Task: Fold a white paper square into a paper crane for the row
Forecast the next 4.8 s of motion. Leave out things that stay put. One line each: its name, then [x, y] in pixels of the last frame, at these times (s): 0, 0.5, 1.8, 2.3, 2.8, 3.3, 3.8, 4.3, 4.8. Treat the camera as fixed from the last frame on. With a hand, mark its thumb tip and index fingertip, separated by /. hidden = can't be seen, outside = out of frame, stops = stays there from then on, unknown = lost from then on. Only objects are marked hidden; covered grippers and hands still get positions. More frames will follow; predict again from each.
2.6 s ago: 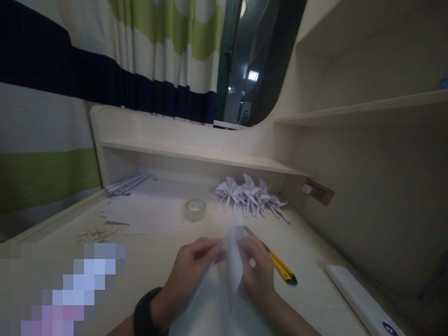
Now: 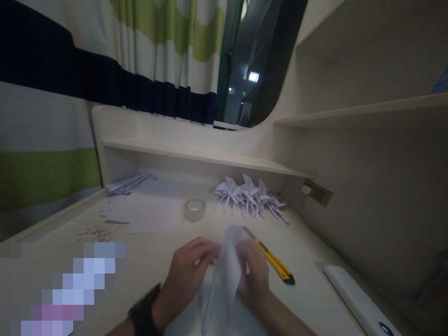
white paper pinwheel on a stick: [230, 260] [229, 261] [222, 258] [224, 258] [224, 257] [226, 240] [220, 253] [219, 271] [219, 268]
left hand: [216, 252]/[224, 253] [213, 253]/[224, 258] [221, 256]/[219, 261] [206, 241]/[206, 252] [154, 257]/[150, 250] [213, 234]/[213, 249] [211, 247]/[209, 258] [212, 260]/[213, 267] [215, 256]/[213, 269]
right hand: [240, 256]/[234, 256] [237, 260]/[233, 258] [232, 265]/[226, 261] [237, 257]/[233, 259] [236, 258]/[232, 263] [234, 241]/[230, 245] [230, 259]/[223, 259] [232, 259]/[226, 268] [230, 264]/[224, 271]

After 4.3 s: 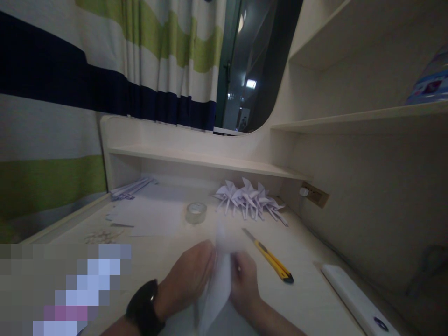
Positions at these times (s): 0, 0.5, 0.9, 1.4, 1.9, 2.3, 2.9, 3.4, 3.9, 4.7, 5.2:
white paper pinwheel on a stick: [221, 269] [220, 266] [222, 274] [217, 259] [217, 256] [229, 243] [229, 240] [231, 241] [220, 231] [227, 233] [220, 224]
left hand: [214, 259]/[215, 266] [216, 255]/[215, 267] [219, 261]/[217, 269] [214, 262]/[218, 263] [218, 259]/[226, 249] [219, 249]/[224, 248] [221, 254]/[223, 263] [222, 256]/[225, 258] [220, 254]/[221, 254] [220, 256]/[225, 243] [221, 261]/[224, 252]
right hand: [232, 257]/[227, 266] [231, 262]/[225, 268] [228, 261]/[227, 273] [227, 259]/[221, 256] [228, 262]/[221, 261] [238, 247]/[232, 244] [234, 245]/[232, 243] [237, 244]/[233, 247] [239, 239]/[238, 237] [226, 245]/[224, 258] [231, 245]/[228, 247]

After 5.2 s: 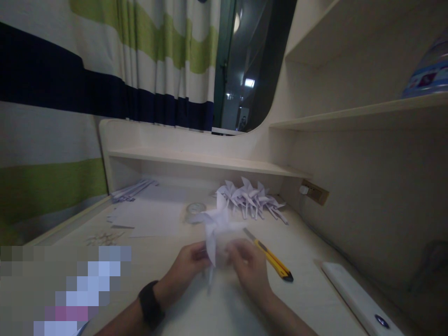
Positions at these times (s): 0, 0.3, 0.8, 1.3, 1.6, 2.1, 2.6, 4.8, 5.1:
white paper pinwheel on a stick: [218, 224] [218, 220] [224, 226] [232, 240] [232, 238] [220, 220] [207, 209] hidden hidden
left hand: [219, 260]/[222, 251] [215, 255]/[218, 250] [215, 256]/[220, 247] [221, 268]/[223, 265] [221, 267]/[226, 264] [217, 254]/[219, 253] [213, 236]/[214, 233] unknown
right hand: [229, 244]/[226, 246] [233, 242]/[230, 231] [244, 235]/[238, 227] [239, 229]/[238, 218] [237, 225]/[239, 213] [238, 228]/[234, 229] [216, 258]/[212, 262] [209, 213]/[207, 211] [184, 219]/[182, 217]

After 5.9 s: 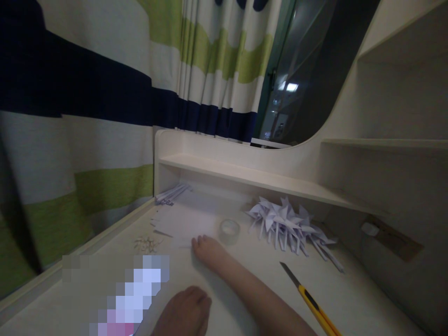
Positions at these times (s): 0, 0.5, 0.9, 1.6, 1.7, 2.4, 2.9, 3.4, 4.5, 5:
white paper sheet: [193, 231] [195, 254] [218, 301] [264, 309] [263, 310] [261, 328] [263, 295] [264, 309] [268, 312] [263, 318]
right hand: [198, 249]/[194, 243] [211, 254]/[203, 240] [248, 324]/[230, 303] [278, 295]/[275, 280] [277, 295]/[274, 282] [273, 307]/[265, 282] [284, 291]/[287, 266] [280, 297]/[273, 290] [280, 303]/[269, 282] [277, 298]/[268, 278]

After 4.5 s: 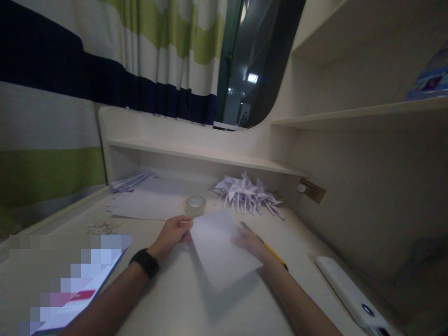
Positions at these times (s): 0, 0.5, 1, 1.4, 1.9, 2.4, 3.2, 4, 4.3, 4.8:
white paper sheet: [223, 248] [219, 252] [217, 248] [210, 249] [223, 269] [223, 267] [227, 274] [223, 280] [219, 284] [222, 286]
right hand: [233, 241]/[227, 232] [230, 238]/[226, 229] [229, 242]/[220, 232] [224, 253]/[219, 229] [221, 242]/[225, 225] [227, 234]/[228, 228] [236, 227]/[238, 221] [231, 230]/[232, 226] [232, 230]/[232, 237] [231, 231]/[231, 239]

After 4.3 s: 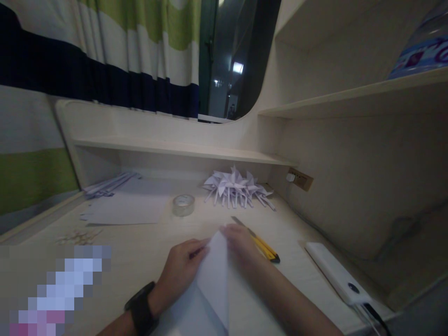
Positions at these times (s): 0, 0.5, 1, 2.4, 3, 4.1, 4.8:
right hand: [221, 227]/[222, 234] [219, 228]/[221, 236] [219, 230]/[224, 242] [227, 226]/[226, 232] [227, 226]/[227, 233] [227, 223]/[228, 238] [229, 223]/[230, 238]

